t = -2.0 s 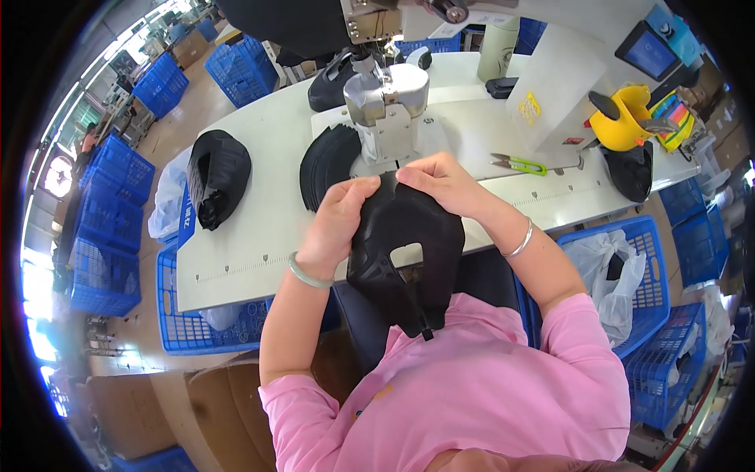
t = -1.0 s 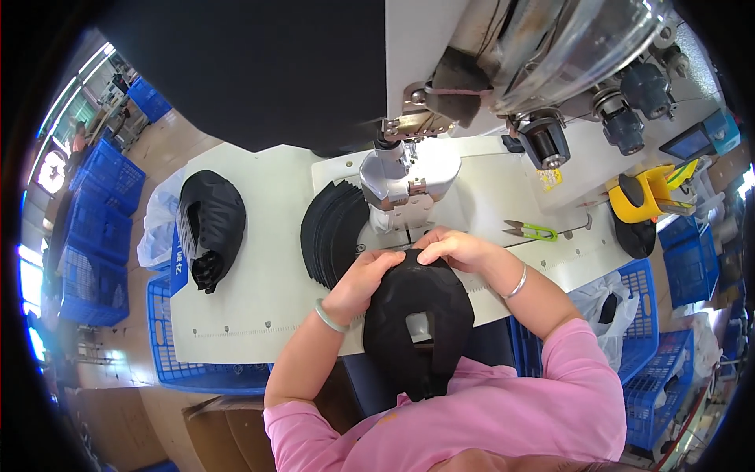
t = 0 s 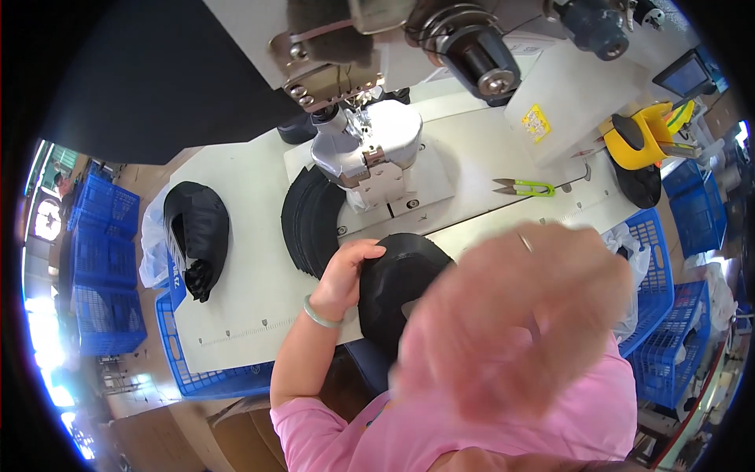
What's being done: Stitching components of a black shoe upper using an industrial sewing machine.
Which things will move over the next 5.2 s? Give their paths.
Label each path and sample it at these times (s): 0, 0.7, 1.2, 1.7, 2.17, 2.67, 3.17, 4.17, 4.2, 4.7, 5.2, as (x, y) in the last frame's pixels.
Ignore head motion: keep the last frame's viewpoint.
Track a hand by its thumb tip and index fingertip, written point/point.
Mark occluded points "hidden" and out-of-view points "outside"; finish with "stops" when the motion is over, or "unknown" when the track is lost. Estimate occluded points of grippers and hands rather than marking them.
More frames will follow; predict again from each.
black shoe upper: (395, 289) (417, 299) (424, 304) (423, 304) (434, 300) (426, 323) (430, 323) (435, 325) (435, 325) (427, 301) (425, 304)
left hand: (380, 248)/(395, 250) (392, 259)/(407, 256) (396, 275)/(409, 268) (387, 273)/(409, 261) (410, 272)/(403, 244) (408, 286)/(404, 292) (409, 296)/(406, 296) (418, 317)/(395, 319) (418, 317)/(394, 319) (422, 298)/(413, 255) (394, 274)/(407, 259)
right hand: (517, 380)/(481, 369) (451, 270)/(449, 250) (419, 254)/(421, 260) (419, 254)/(424, 260) (424, 249)/(425, 256) (415, 284)/(416, 263) (418, 288)/(416, 276) (428, 310)/(422, 298) (428, 310)/(421, 297) (429, 300)/(427, 275) (426, 262)/(405, 262)

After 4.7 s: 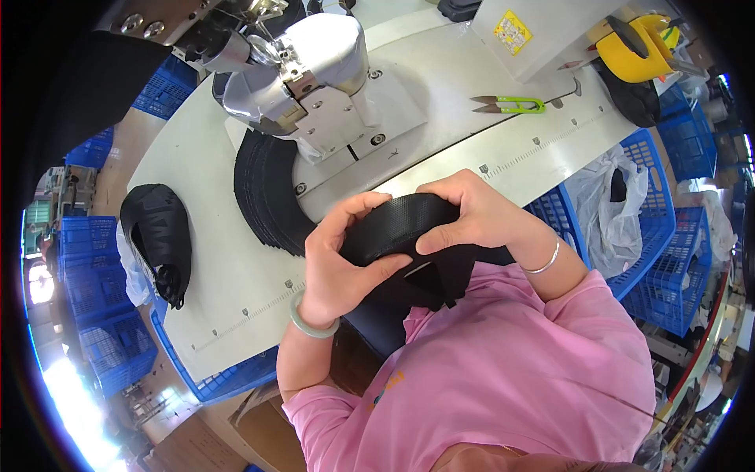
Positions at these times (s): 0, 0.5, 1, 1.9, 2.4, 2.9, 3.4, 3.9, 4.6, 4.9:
black shoe upper: (415, 254) (413, 257) (444, 260) hidden hidden hidden hidden (472, 316) (404, 258) (398, 260)
left hand: (408, 252)/(387, 201) (369, 228)/(382, 207) (406, 240)/(394, 168) unknown
right hand: (417, 253)/(410, 222) (405, 207)/(381, 211) (410, 195)/(392, 197) unknown

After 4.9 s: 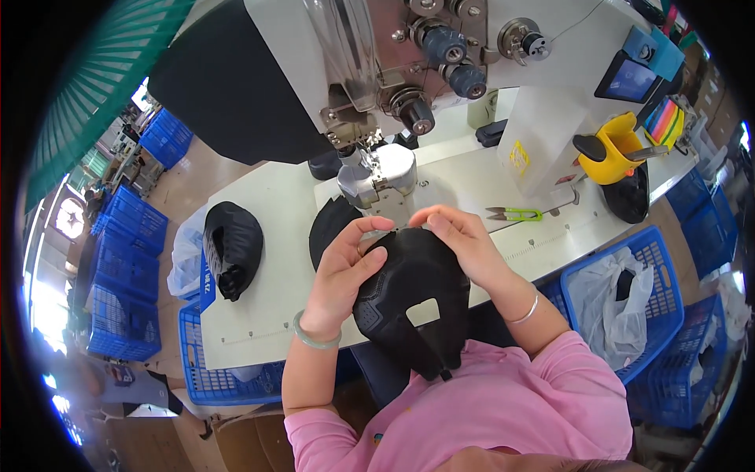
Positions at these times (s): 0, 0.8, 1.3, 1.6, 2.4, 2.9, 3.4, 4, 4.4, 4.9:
black shoe upper: (412, 295) (413, 305) (414, 311) (413, 310) (411, 309) (409, 310) (408, 311) (406, 314) (411, 316) (414, 316)
left hand: (382, 251)/(387, 224) (385, 268)/(396, 243) (396, 270)/(396, 251) (389, 266)/(388, 250) (390, 277)/(387, 253) (384, 287)/(387, 253) (377, 289)/(387, 256) (385, 291)/(385, 261) (388, 280)/(389, 264) (393, 275)/(384, 269)
right hand: (422, 224)/(412, 226) (416, 262)/(409, 269) (411, 285)/(415, 284) (413, 262)/(407, 271) (410, 254)/(405, 268) (404, 257)/(403, 272) (405, 258)/(402, 274) (398, 268)/(396, 278) (406, 288)/(402, 288) (411, 290)/(409, 290)

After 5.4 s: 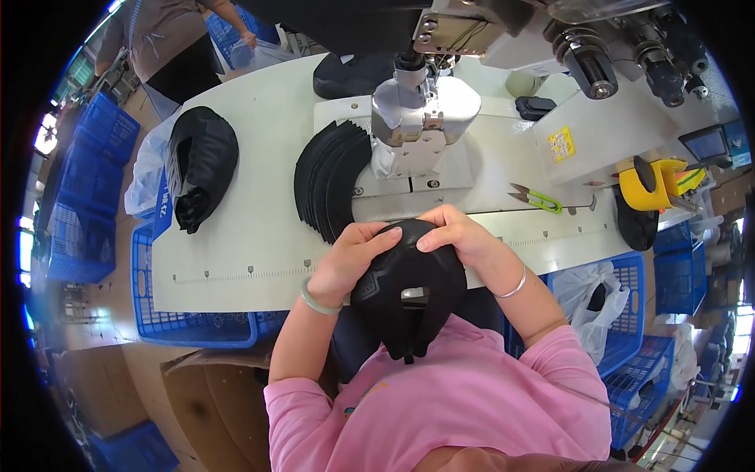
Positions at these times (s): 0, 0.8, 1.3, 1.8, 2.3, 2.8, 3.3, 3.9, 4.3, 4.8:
black shoe upper: (409, 283) (724, 194) outside outside outside outside outside hidden (504, 286) (441, 268)

